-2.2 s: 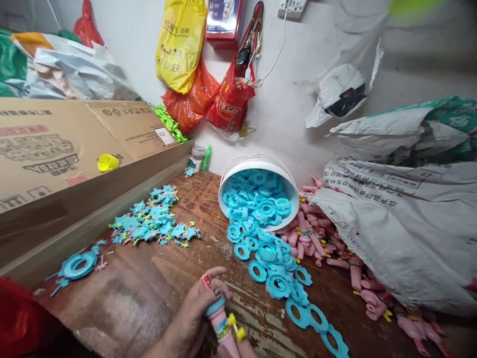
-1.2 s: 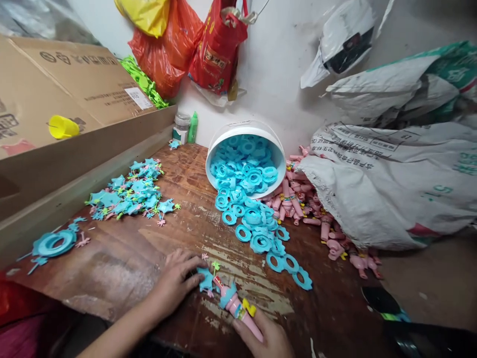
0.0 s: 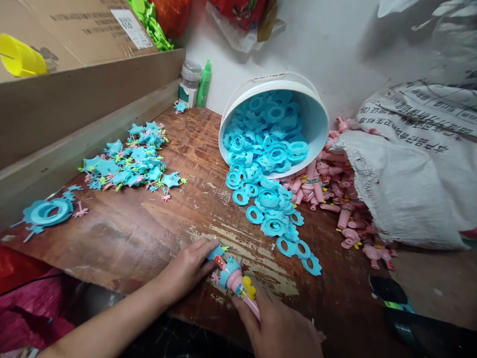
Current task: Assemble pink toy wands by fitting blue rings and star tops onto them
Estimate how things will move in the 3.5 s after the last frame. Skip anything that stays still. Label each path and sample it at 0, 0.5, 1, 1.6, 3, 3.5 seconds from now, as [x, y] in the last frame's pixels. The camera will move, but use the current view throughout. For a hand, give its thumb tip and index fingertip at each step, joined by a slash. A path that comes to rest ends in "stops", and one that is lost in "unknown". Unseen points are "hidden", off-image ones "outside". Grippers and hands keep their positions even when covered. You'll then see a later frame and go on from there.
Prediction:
pink toy wand: [240, 286] [258, 273] stops
pink toy wand: hidden hidden [323, 189] [235, 244] [231, 280] [230, 279]
blue scalloped ring: [230, 272] [256, 261] stops
blue scalloped ring: hidden hidden [241, 203] [232, 221] [220, 269] [219, 270]
blue star top: [216, 254] [240, 246] stops
blue star top: [171, 181] [171, 181] [171, 181] [171, 181] [200, 249] [201, 248]
left hand: [213, 259]/[224, 243] [219, 229]/[229, 210] [242, 212]/[247, 209] [231, 209]/[227, 191] [204, 257]/[214, 240] [201, 251]/[213, 235]
right hand: [235, 298]/[238, 291] [272, 252]/[276, 228] [314, 193]/[319, 189] [235, 253]/[233, 230] [226, 284]/[222, 265] [224, 285]/[221, 271]

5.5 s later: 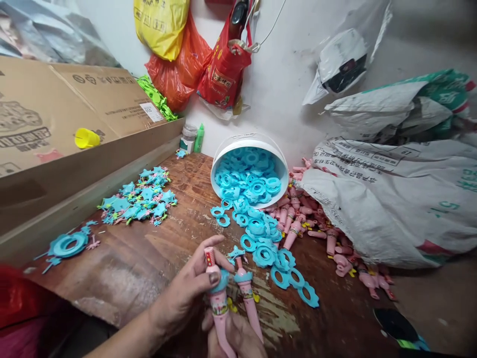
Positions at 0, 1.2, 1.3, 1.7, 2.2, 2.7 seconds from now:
pink toy wand: [219, 308] [231, 296] [230, 299] [227, 329] [231, 310] [230, 306]
blue scalloped ring: [218, 283] [225, 283] [224, 286] [214, 317] [221, 301] [222, 300]
blue star top: hidden [173, 245] [190, 262] [195, 285] [202, 281] [204, 281]
left hand: [219, 267]/[222, 237] [180, 249]/[179, 234] [189, 269]/[194, 250] [198, 289]/[204, 282] [199, 292]/[212, 268] [199, 291]/[213, 271]
right hand: [226, 309]/[200, 316] [224, 302]/[221, 288] [223, 309]/[221, 292] [220, 333]/[216, 313] [227, 317]/[225, 300] [227, 315]/[226, 299]

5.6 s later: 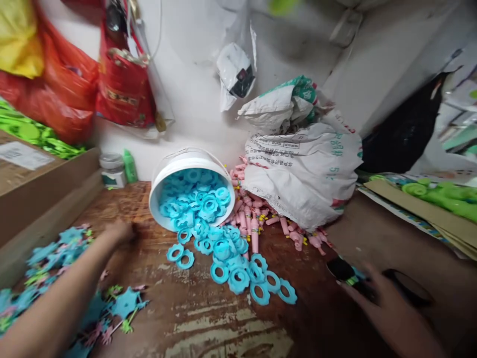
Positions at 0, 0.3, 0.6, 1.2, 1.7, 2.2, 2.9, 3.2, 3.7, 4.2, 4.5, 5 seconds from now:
pink toy wand: [255, 237] [255, 237] [262, 238] outside outside outside outside outside [249, 357] stops
pink toy wand: hidden hidden hidden hidden hidden hidden hidden hidden hidden [269, 244] outside outside
blue scalloped ring: [175, 253] [175, 253] [178, 252] outside outside outside outside outside [230, 353] stops
blue scalloped ring: hidden hidden hidden [183, 267] [183, 267] [183, 267] [183, 267] [183, 267] [186, 269] [159, 336] outside outside
blue star top: hidden hidden hidden outside [94, 356] outside outside outside [203, 349] stops
left hand: [142, 227]/[139, 222] [154, 268]/[151, 266] [182, 252]/[179, 234] outside/[180, 353] [104, 346]/[104, 322] outside/[186, 343] outside/[192, 346] outside/[189, 340] [195, 278]/[195, 262] [150, 318]/[158, 308] [158, 356]/[163, 326] [105, 314]/[98, 297]

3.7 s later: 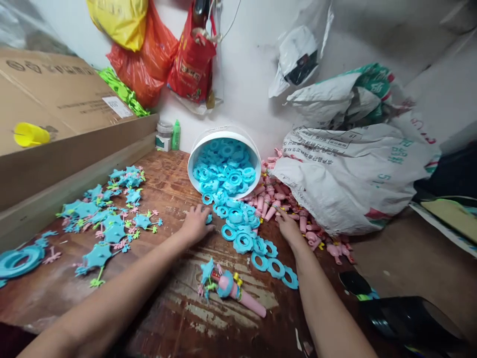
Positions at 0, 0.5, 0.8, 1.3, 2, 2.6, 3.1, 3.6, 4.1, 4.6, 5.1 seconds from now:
pink toy wand: hidden [284, 221] [206, 286] [196, 286] [218, 319] [208, 307] [221, 287] stops
pink toy wand: hidden hidden hidden hidden hidden hidden hidden [269, 207] [264, 237] [201, 313] [188, 302]
blue scalloped ring: [206, 218] [182, 243] [185, 258] [183, 275] [199, 307] [185, 290] [204, 284] stops
blue scalloped ring: hidden hidden hidden hidden hidden hidden hidden hidden [217, 237] [190, 223] [184, 283]
blue star top: hidden [142, 220] [142, 220] [143, 223] [177, 286] [171, 278] [191, 264] stops
left hand: [212, 227]/[214, 216] [179, 230]/[184, 230] [184, 245]/[188, 235] [152, 218]/[148, 209] [183, 293]/[193, 271] [185, 293]/[195, 276] [204, 253]/[206, 240] [226, 235]/[226, 227] [218, 249]/[221, 239] [191, 219]/[194, 209] [180, 278]/[187, 246]
right hand: [269, 213]/[271, 210] [280, 214]/[278, 217] [202, 295]/[203, 276] [192, 284]/[193, 272] [212, 326]/[209, 302] [208, 307]/[204, 310] [246, 250]/[243, 248] [261, 207]/[263, 205] [265, 246]/[272, 231] [207, 324]/[203, 298] [175, 313]/[180, 274]

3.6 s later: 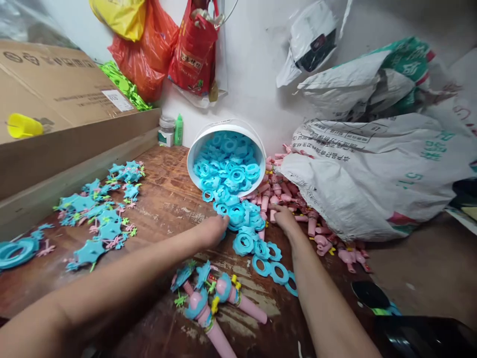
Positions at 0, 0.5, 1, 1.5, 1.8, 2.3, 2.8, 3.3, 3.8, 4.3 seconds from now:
pink toy wand: [240, 300] [240, 300] [240, 300] [240, 300] [240, 300] [240, 300] [240, 300] [240, 300] [240, 300] [254, 298]
pink toy wand: [274, 207] [265, 240] [191, 319] [174, 308] [170, 308] [192, 308] [204, 321] [198, 318] [188, 300] [251, 291]
blue scalloped ring: hidden [215, 237] [185, 221] [171, 287] [163, 290] [180, 296] [192, 310] [187, 308] [181, 296] [243, 275]
blue star top: [90, 252] [90, 252] [90, 252] [90, 252] [89, 249] [158, 277] [172, 285] [174, 287] [174, 287] [234, 246]
left hand: [224, 236]/[226, 227] [215, 250]/[219, 240] [186, 217]/[190, 207] [164, 282]/[179, 246] [105, 248]/[96, 222] [153, 271]/[160, 249] [169, 290]/[180, 271] [168, 294]/[182, 270] [170, 289]/[184, 266] [175, 256]/[183, 234]
right hand: [265, 206]/[267, 204] [265, 250]/[275, 233] [195, 334]/[194, 302] [159, 320]/[170, 276] [159, 313]/[161, 297] [189, 311]/[190, 288] [197, 322]/[195, 300] [190, 320]/[188, 300] [188, 298]/[190, 306] [237, 308]/[239, 282]

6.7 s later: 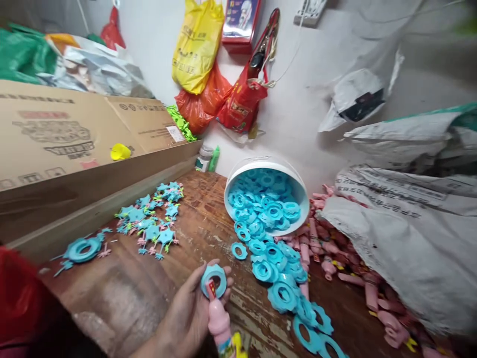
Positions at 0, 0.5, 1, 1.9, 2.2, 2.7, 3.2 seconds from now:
pink toy wand: hidden hidden hidden outside outside [250, 322] [246, 327]
blue scalloped ring: [214, 281] hidden hidden [236, 357] [233, 342] [231, 303] [228, 313]
blue star top: [165, 237] [165, 237] [205, 300] [214, 317] [213, 319] [212, 281] [208, 294]
left hand: [210, 265]/[217, 259] [200, 268]/[208, 251] [201, 300]/[206, 291] [214, 327]/[228, 305] [217, 324]/[230, 306] [223, 262]/[227, 249] [240, 266]/[245, 255]

